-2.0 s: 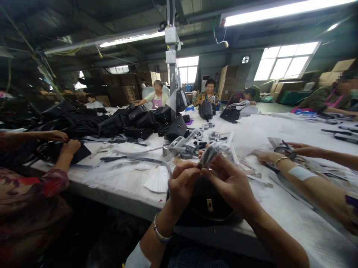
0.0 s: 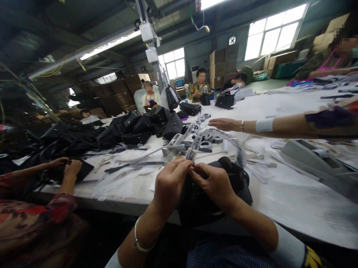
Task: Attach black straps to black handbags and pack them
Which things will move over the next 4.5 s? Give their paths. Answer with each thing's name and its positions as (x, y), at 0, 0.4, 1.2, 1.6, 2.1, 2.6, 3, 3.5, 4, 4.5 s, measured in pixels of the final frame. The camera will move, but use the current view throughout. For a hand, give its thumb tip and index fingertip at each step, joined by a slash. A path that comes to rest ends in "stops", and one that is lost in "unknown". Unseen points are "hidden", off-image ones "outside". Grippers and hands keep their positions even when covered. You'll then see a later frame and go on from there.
black handbag with gold clasp: (214, 195) (220, 197) (230, 199) (231, 198) (230, 200) (220, 197) (205, 197) (184, 210) (182, 213) (186, 209)
black strap in clear plastic sleeve: (215, 134) (215, 133) (215, 135) (217, 135) (218, 135) (214, 136) (222, 139) (220, 154) (213, 153) (219, 154)
left hand: (188, 168)/(193, 162) (186, 169)/(190, 162) (186, 174)/(186, 172) (188, 173)/(182, 168) (187, 173)/(187, 168) (185, 173)/(183, 162) (190, 181)/(191, 174) (182, 203)/(183, 196) (184, 199)/(185, 194) (185, 195)/(188, 192)
right hand: (191, 171)/(191, 173) (190, 170)/(193, 174) (190, 173)/(189, 173) (198, 171)/(192, 163) (198, 170)/(191, 166) unknown

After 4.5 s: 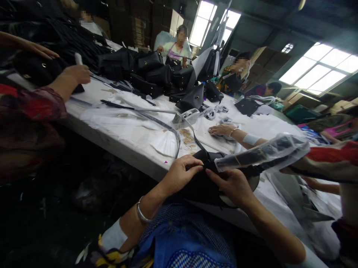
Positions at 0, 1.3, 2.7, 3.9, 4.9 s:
black handbag with gold clasp: (215, 182) (216, 184) (237, 184) (237, 177) (242, 175)
black strap in clear plastic sleeve: (274, 150) (271, 155) (262, 133) (268, 116) (277, 122)
left hand: (203, 167)/(206, 166) (204, 169)/(201, 168) (237, 160)/(229, 159) (278, 131)/(261, 136) (239, 146)/(235, 151)
right hand: (206, 172)/(212, 183) (206, 172)/(207, 179) (260, 171)/(255, 162) (254, 159)/(241, 155) (259, 152)/(249, 144)

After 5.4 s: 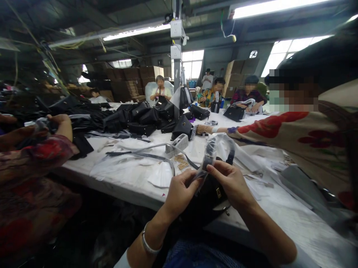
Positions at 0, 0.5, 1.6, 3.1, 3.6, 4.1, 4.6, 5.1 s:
black strap in clear plastic sleeve: (217, 138) (217, 142) (229, 147) (221, 145) (225, 143) (213, 152) (206, 154) (205, 156)
left hand: (203, 178)/(205, 175) (198, 190)/(192, 172) (196, 195)/(192, 190) (189, 187)/(190, 182) (194, 182)/(191, 177) (198, 171)/(196, 167) (195, 167)/(196, 162) (188, 194)/(186, 181)
right hand: (207, 167)/(203, 163) (207, 163)/(204, 161) (195, 188)/(194, 189) (198, 177)/(189, 172) (212, 155)/(201, 154) (219, 150)/(207, 149) (205, 156)/(195, 154) (210, 155)/(198, 155)

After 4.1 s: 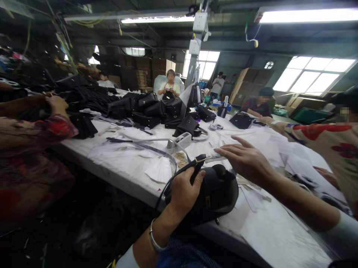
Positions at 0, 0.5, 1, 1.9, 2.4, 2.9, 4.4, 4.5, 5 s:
black handbag with gold clasp: (208, 195) (207, 196) (206, 195) (201, 194) (200, 195) (198, 199) stops
black strap in clear plastic sleeve: (221, 156) (215, 157) (213, 158) (204, 163) (219, 162) (217, 187) (213, 196) (213, 196) (215, 200)
left hand: (203, 172)/(200, 168) (201, 168)/(202, 162) (187, 194)/(188, 181) (191, 188)/(189, 179) (192, 190)/(186, 178) (194, 192)/(189, 181) (190, 193)/(191, 186) (188, 195)/(192, 189) (149, 224)/(155, 220)
right hand: (228, 155)/(215, 152) (213, 159)/(202, 155) (219, 158)/(206, 156) (190, 153)/(184, 145) (205, 136)/(207, 143) (202, 174)/(213, 181) (200, 192)/(199, 188) (201, 190)/(198, 187) (202, 188)/(195, 184)

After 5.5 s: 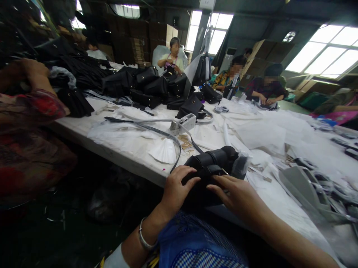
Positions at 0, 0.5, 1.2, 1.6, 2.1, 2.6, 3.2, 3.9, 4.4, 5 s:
black handbag with gold clasp: (210, 175) (215, 174) (212, 176) (212, 176) (213, 175) (231, 177) (250, 177) (254, 206) (246, 202) (234, 193)
black strap in clear plastic sleeve: (239, 165) (245, 168) (245, 170) (244, 169) (243, 171) (251, 169) (262, 162) (284, 155) (277, 152) (258, 147)
left hand: (199, 177)/(198, 171) (202, 175)/(201, 173) (199, 183)/(199, 180) (197, 182)/(194, 177) (200, 180)/(196, 179) (239, 173)/(230, 167) (229, 174)/(221, 162) (261, 179)/(254, 180) (232, 180)/(231, 166) (204, 182)/(211, 177)
right hand: (211, 184)/(211, 184) (206, 180)/(205, 184) (205, 184)/(202, 180) (203, 182)/(204, 183) (203, 182)/(204, 182) (251, 190)/(239, 194) (256, 174)/(239, 167) (274, 145)/(251, 132) (288, 133)/(258, 125) (285, 159)/(262, 152)

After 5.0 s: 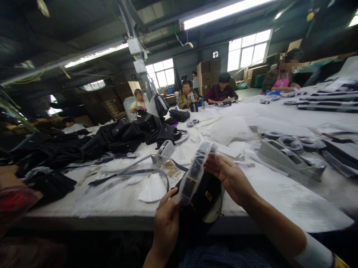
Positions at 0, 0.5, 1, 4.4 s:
black handbag with gold clasp: (202, 203) (203, 193) (194, 179) (212, 190)
black strap in clear plastic sleeve: (202, 153) (196, 151) (182, 138) (235, 162)
left hand: (180, 205)/(186, 197) (186, 199)/(189, 202) (173, 182)/(179, 183) (235, 214)/(232, 195)
right hand: (218, 154)/(207, 155) (209, 158)/(204, 153) (202, 190)/(207, 196) (218, 150)/(209, 158)

